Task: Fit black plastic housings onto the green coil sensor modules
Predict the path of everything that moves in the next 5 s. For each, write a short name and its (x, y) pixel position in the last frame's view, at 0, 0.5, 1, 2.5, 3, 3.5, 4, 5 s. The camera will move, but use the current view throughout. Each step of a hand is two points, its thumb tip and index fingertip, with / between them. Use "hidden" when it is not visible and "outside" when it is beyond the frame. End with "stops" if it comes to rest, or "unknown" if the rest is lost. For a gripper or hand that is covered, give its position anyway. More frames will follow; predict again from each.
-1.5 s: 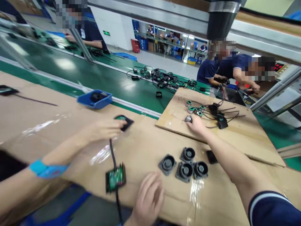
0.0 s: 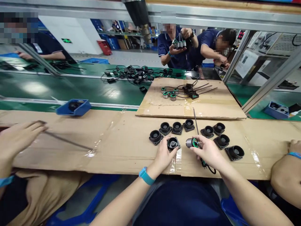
black plastic housing: (173, 144) (164, 148) (164, 148) (168, 149) (170, 149) (239, 72) outside (256, 125)
green coil sensor module with cable: (192, 143) (173, 145) (176, 141) (169, 148) (171, 148) (209, 74) outside (259, 123)
left hand: (175, 147)/(172, 138) (168, 150)/(164, 141) (169, 150)/(164, 140) (146, 154)/(148, 147) (144, 167)/(149, 155) (232, 139)/(224, 137) outside (271, 177)/(269, 156)
right hand: (192, 148)/(191, 138) (171, 149)/(172, 139) (173, 144)/(178, 134) (166, 151)/(166, 144) (167, 151)/(169, 146) (247, 83)/(231, 63) outside unknown

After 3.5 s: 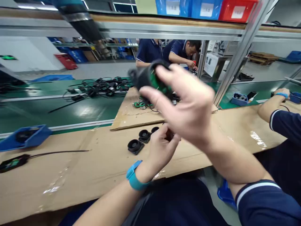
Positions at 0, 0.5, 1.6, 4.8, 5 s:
black plastic housing: (147, 78) (272, 55) (226, 114) stops
green coil sensor module with cable: (158, 79) (278, 52) (227, 112) stops
black plastic housing: (211, 142) (211, 142) (211, 142) (146, 147) (146, 149)
left hand: (191, 130)/(186, 130) (278, 125)/(269, 118) (240, 155)/(236, 138) (155, 152)/(147, 144) (152, 153)/(146, 143)
right hand: (148, 86)/(155, 70) (280, 51)/(282, 73) unknown

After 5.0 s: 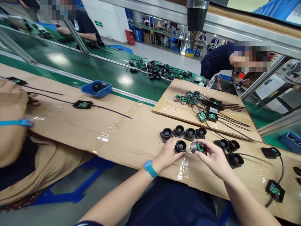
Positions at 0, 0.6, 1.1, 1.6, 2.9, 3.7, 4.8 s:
black plastic housing: (181, 147) (177, 148) (175, 151) (175, 152) (177, 150) (160, 132) (137, 109)
green coil sensor module with cable: (197, 148) (191, 144) (180, 147) (178, 148) (180, 149) (166, 130) (136, 106)
left hand: (183, 153)/(182, 141) (180, 156)/(181, 139) (178, 155)/(180, 143) (175, 155)/(180, 144) (163, 152)/(163, 140) (181, 180)/(173, 146) (108, 116)/(100, 117)
right hand: (197, 152)/(197, 140) (190, 149)/(190, 136) (179, 151)/(178, 140) (176, 152)/(177, 144) (178, 152)/(180, 144) (157, 136)/(161, 126) (182, 94)/(184, 95)

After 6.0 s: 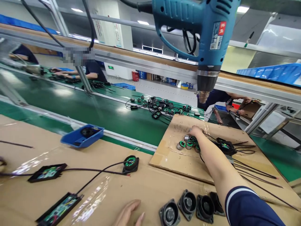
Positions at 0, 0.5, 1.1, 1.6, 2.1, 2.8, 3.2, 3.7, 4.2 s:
black plastic housing: (169, 213) (169, 213) outside outside outside outside outside (162, 217) outside
green coil sensor module with cable: hidden hidden outside outside (176, 225) outside (165, 224) (163, 213) (244, 196)

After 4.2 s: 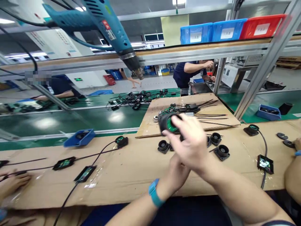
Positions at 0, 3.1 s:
black plastic housing: (167, 123) (231, 130)
green coil sensor module with cable: (173, 124) (232, 129)
black plastic housing: (222, 152) (173, 158)
left hand: (196, 155)/(196, 149) (179, 165)/(176, 153)

